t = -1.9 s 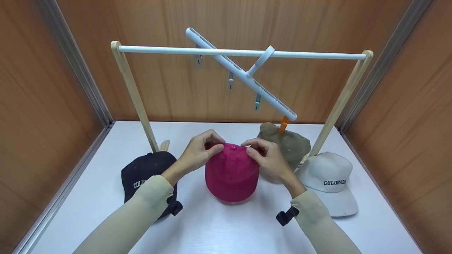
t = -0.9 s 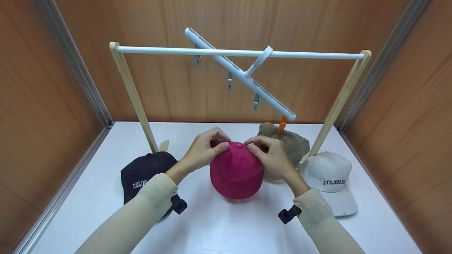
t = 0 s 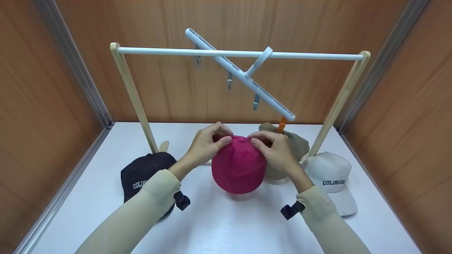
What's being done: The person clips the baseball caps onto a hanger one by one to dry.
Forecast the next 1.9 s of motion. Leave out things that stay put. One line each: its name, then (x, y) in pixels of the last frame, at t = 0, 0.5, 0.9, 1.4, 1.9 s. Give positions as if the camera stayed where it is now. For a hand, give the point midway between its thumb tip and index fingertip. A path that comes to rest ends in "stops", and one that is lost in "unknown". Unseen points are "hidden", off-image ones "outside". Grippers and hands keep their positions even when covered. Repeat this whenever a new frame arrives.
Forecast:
magenta baseball cap: (239, 165) (240, 161) (240, 160) (241, 157) (238, 154)
left hand: (229, 137) (230, 133) (231, 131) (232, 128) (232, 125)
right hand: (247, 139) (248, 135) (249, 134) (250, 130) (252, 127)

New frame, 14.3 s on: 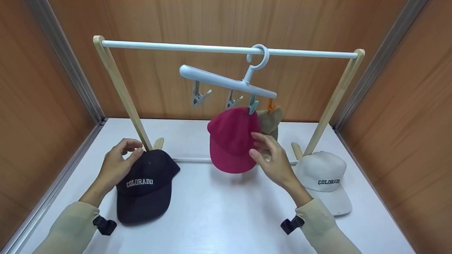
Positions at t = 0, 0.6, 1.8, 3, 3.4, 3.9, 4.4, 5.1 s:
black Colorado baseball cap: (146, 186) (146, 186) (146, 186) (150, 189) (151, 191) (153, 189) (156, 187) (163, 185)
left hand: (139, 147) (133, 150) (131, 153) (136, 155) (138, 155) (140, 153) (146, 151) (154, 151)
right hand: (248, 143) (241, 151) (232, 167) (231, 170) (232, 168) stops

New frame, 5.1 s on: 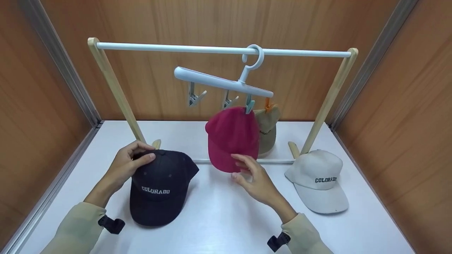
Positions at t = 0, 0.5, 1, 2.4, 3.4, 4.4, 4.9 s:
black Colorado baseball cap: (160, 186) (165, 186) (172, 181) (188, 182) (199, 182) (202, 181) (204, 178)
left hand: (151, 152) (156, 153) (161, 154) (180, 154) (193, 154) stops
right hand: (228, 166) (229, 166) (227, 166) (217, 156) stops

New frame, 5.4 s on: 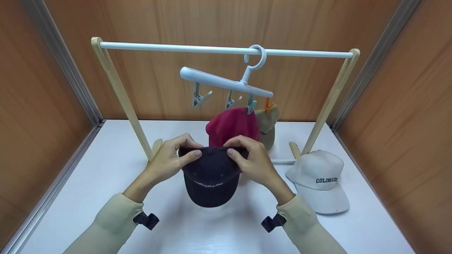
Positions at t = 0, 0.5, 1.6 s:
black Colorado baseball cap: (211, 176) (213, 169) (211, 159)
left hand: (199, 151) (202, 144) (204, 129)
right hand: (223, 149) (227, 142) (229, 131)

